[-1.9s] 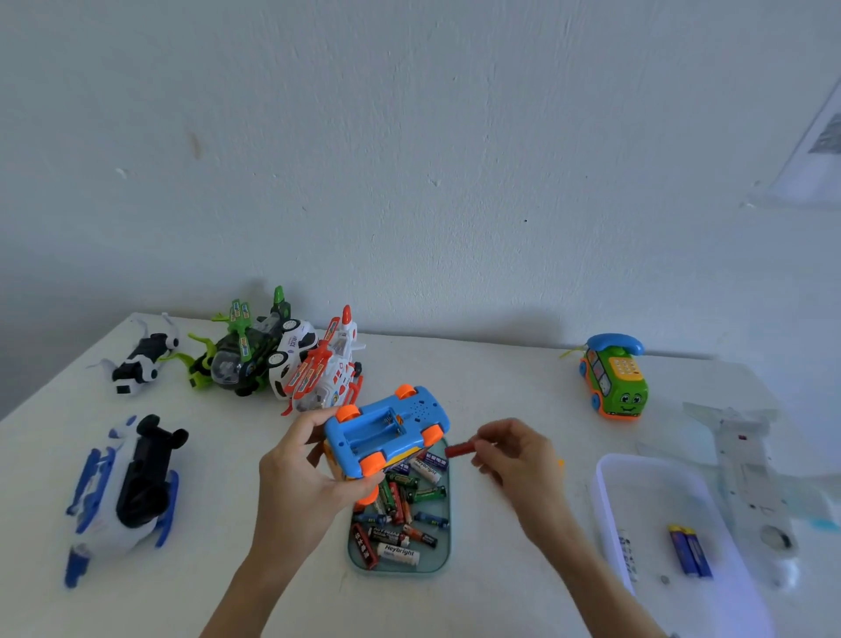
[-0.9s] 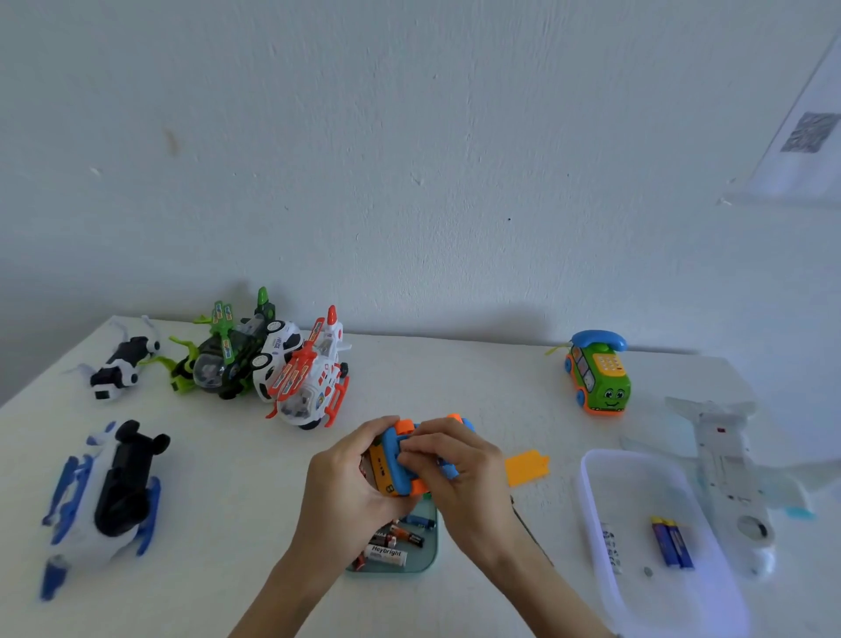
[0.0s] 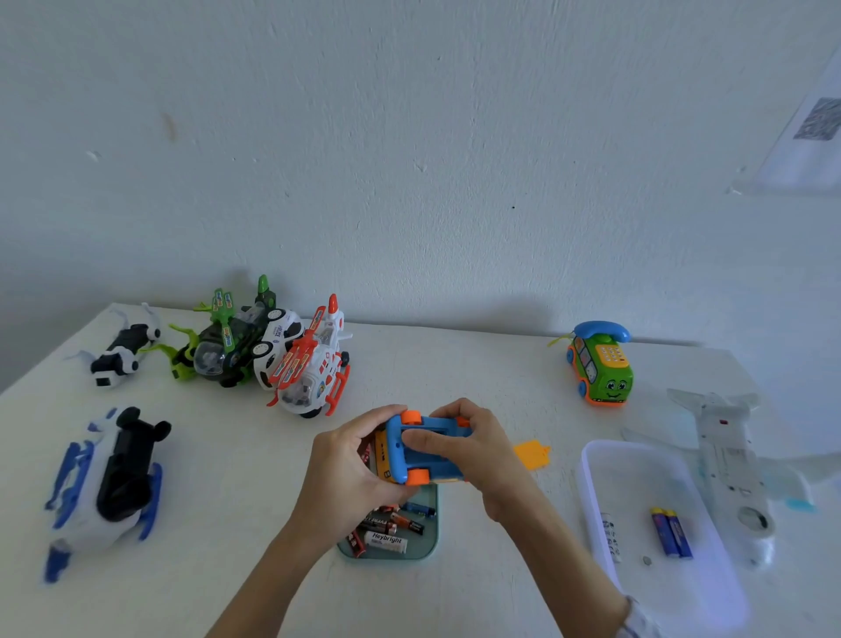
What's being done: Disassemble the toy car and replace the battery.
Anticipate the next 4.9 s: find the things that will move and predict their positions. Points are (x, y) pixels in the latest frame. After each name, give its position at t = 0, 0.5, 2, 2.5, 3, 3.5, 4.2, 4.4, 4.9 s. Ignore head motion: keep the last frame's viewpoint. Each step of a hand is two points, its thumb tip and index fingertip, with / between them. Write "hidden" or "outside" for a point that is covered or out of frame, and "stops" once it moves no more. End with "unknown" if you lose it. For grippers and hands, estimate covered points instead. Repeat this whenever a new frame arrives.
yellow and blue toy phone car: (420, 449) (402, 436) (400, 419) (418, 426) (427, 428) (433, 437) (459, 450) (454, 454) (447, 454)
red battery: (410, 434) (394, 426) (390, 410) (411, 417) (419, 422) (419, 428) (440, 436) (447, 440) hidden
red battery: hidden hidden (433, 416) (412, 435) (416, 439) (424, 440) (444, 446) (450, 449) hidden
yellow battery cover: (531, 455) (531, 455) (531, 455) (531, 455) (531, 455) (520, 459) (510, 382) (462, 419) (445, 438)
left hand: (427, 489)/(410, 408) (394, 476)/(381, 400) (406, 459)/(372, 390) (426, 458)/(386, 394) (435, 470)/(400, 403) (428, 485)/(410, 422) (455, 492)/(424, 421) (457, 494)/(428, 418) (457, 485)/(429, 416)
right hand: (392, 438)/(423, 423) (400, 427)/(430, 399) (440, 409)/(455, 406) (420, 419)/(437, 432) (426, 419)/(442, 445) (555, 457)/(509, 435) (518, 394)/(500, 370) (489, 424)/(450, 400) (467, 444)/(433, 422)

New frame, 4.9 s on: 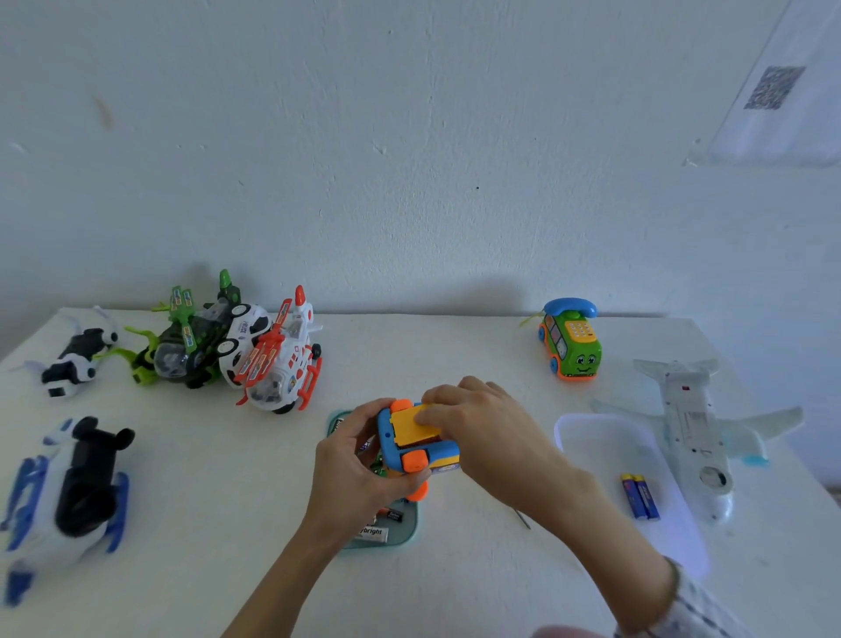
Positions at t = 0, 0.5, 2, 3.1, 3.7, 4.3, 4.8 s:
yellow and blue toy phone car: (419, 441) (417, 436) (420, 420) (513, 349) stops
yellow battery cover: (414, 426) (413, 426) (410, 407) hidden hidden hidden hidden
left hand: (430, 471)/(399, 404) (426, 470)/(397, 404) (428, 463)/(398, 392) (427, 359)/(416, 347) (415, 370)/(385, 332) stops
right hand: (439, 429)/(403, 410) (438, 429)/(403, 409) (418, 490)/(421, 391) (493, 356)/(507, 359) (501, 329)/(512, 345) (532, 331)/(539, 333) (575, 347)/(568, 330)

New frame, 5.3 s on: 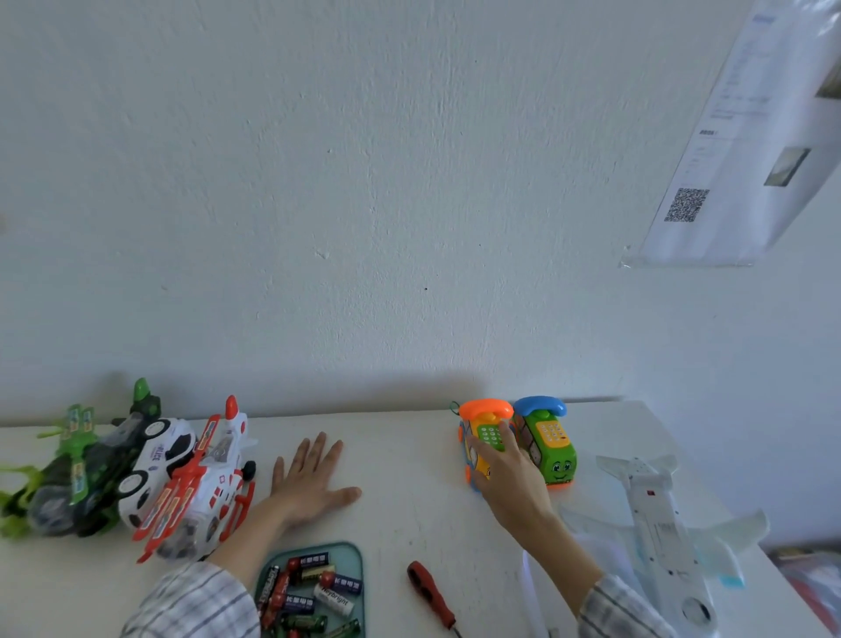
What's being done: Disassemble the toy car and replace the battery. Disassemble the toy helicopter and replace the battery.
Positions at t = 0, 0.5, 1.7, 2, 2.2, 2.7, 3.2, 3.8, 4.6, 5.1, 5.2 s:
yellow and blue toy phone car: (486, 442) (490, 443) (493, 468) stops
red-handled screwdriver: (436, 601) (436, 601) (412, 571) (428, 552) (457, 526) (508, 521) (563, 537) (513, 556) (498, 549) (526, 550) (518, 551)
white and red toy helicopter: (204, 489) (204, 489) (212, 485) (234, 488) (307, 523) (387, 579) (466, 549) (423, 589) (427, 608) (431, 605) (432, 600)
teal tray of batteries: (310, 595) (310, 595) (310, 595) (310, 595) (310, 595) (310, 595) (304, 602) (267, 593) (251, 632) stops
left hand: (363, 488)/(335, 437) (359, 494)/(333, 440) (214, 508)/(176, 453) (217, 524)/(183, 462) (246, 546)/(271, 522) (333, 637)/(395, 609) outside/(407, 605) outside/(345, 595) (444, 635)/(434, 579) (451, 634)/(436, 596) (450, 630)/(435, 595)
right hand: (477, 463)/(468, 422) (471, 474)/(472, 427) (414, 573)/(418, 612) (417, 564)/(413, 556) (415, 545)/(428, 536) (455, 542)/(454, 539) (521, 531)/(518, 544) (468, 555)/(469, 574) (460, 546)/(464, 571) (507, 535)/(518, 558) (505, 536)/(511, 560)

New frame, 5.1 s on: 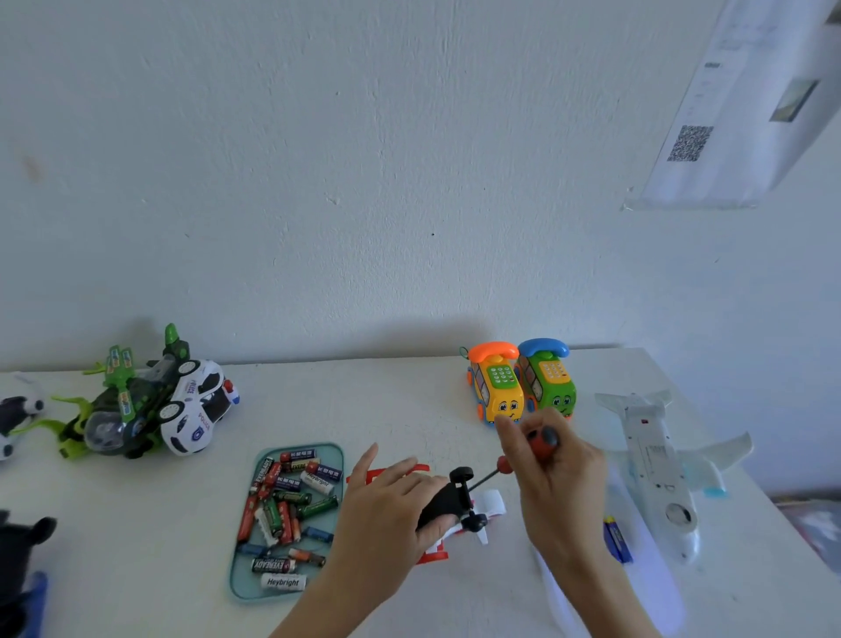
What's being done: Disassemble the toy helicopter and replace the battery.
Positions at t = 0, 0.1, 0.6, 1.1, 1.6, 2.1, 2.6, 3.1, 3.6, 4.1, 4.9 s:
red-handled screwdriver: (523, 453) (516, 455) (526, 448) (538, 454) (510, 448) (507, 446) (531, 465) (479, 469) (479, 457) (584, 493) (421, 425)
white and red toy helicopter: (440, 510) (441, 507) (439, 507) (434, 505) (424, 507) (427, 508) (425, 506) (426, 508) (426, 507) (427, 509) (415, 506)
white battery with black print: hidden hidden hidden (440, 487) (425, 492) (429, 493) (427, 487) (430, 488) (437, 476) (574, 533) hidden
left hand: (457, 520)/(444, 496) (456, 517)/(443, 495) (455, 509)/(445, 493) (435, 475)/(432, 443) (438, 522)/(410, 453) (439, 530)/(419, 480) (440, 522)/(419, 465) (439, 526)/(419, 472) (440, 527)/(419, 465) (441, 530)/(423, 468) (441, 519)/(420, 465)
right hand: (503, 417)/(515, 446) (502, 419)/(509, 449) (516, 402)/(518, 442) (560, 416)/(545, 454) (494, 410)/(501, 447) (490, 413)/(500, 445) (545, 438)/(539, 467) (453, 469)/(459, 481) (442, 467)/(467, 471) (581, 518)/(593, 518) (395, 407)/(416, 426)

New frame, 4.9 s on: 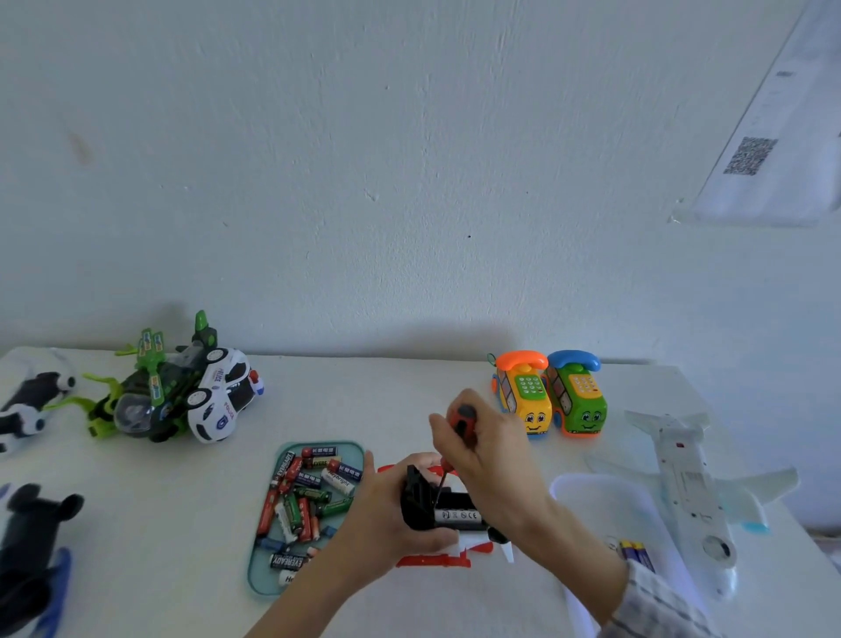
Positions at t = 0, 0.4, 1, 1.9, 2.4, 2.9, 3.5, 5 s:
red-handled screwdriver: (457, 434) (418, 419) (471, 428) (614, 483) (613, 521) (561, 491) (555, 465) (507, 541)
white battery with black print: (459, 516) (458, 519) (461, 518) (570, 482) (586, 549) hidden hidden (591, 560)
left hand: (470, 531)/(450, 474) (466, 534)/(444, 488) (467, 536)/(454, 469) (467, 547)/(443, 490) (464, 550)/(441, 495) (460, 545)/(439, 498) (461, 539)/(440, 491) (462, 545)/(445, 493)
right hand: (431, 413)/(452, 434) (399, 410)/(420, 426) (450, 439)/(478, 445) (569, 474)/(606, 472) (578, 525)/(605, 519) (486, 424)/(525, 464) (496, 432)/(529, 470) (469, 488)/(475, 528)

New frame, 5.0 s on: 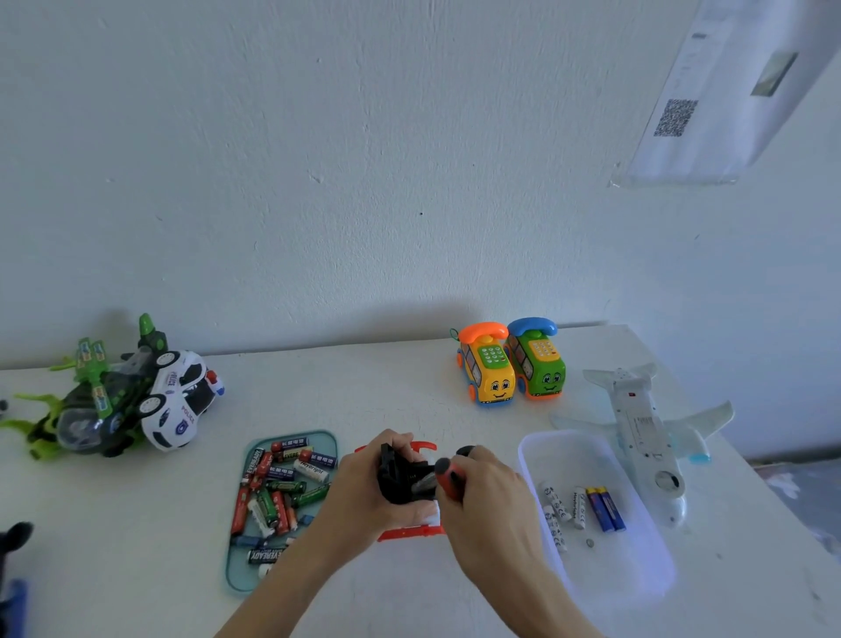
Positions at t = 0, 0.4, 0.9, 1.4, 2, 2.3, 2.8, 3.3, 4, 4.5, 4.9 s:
red-handled screwdriver: (451, 480) (485, 446) (586, 484) (514, 489) (314, 522) (307, 529) (226, 545) stops
white and red toy helicopter: (414, 491) (425, 492) (430, 499) (335, 485) (88, 597) (49, 608) (90, 566) (78, 557) (75, 562) (67, 570) (62, 576)
white battery with black print: (424, 483) (444, 470) (573, 523) (567, 523) (560, 522) (560, 522) (560, 522) (560, 522) (560, 522) hidden hidden
white Heybright battery: hidden hidden hidden (286, 576) (286, 576) (286, 576) (277, 576) (276, 534) (278, 494) (119, 548) (109, 561)
left hand: (438, 513)/(417, 467) (438, 514)/(416, 469) (440, 520)/(414, 480) (352, 512)/(311, 471) outside/(63, 574) outside/(35, 585) (108, 595)/(59, 557) (80, 584)/(69, 527) (60, 610)/(74, 538) (88, 593)/(81, 535) (83, 597)/(81, 536)
right hand: (439, 457)/(448, 495) (454, 439)/(468, 456) (578, 494)/(587, 501) (505, 464)/(519, 470) (363, 516)/(376, 518) (364, 515)/(380, 510) (264, 574)/(276, 556) (289, 542)/(282, 536) (270, 493)/(292, 490) (98, 549)/(124, 550) (124, 536)/(141, 558)

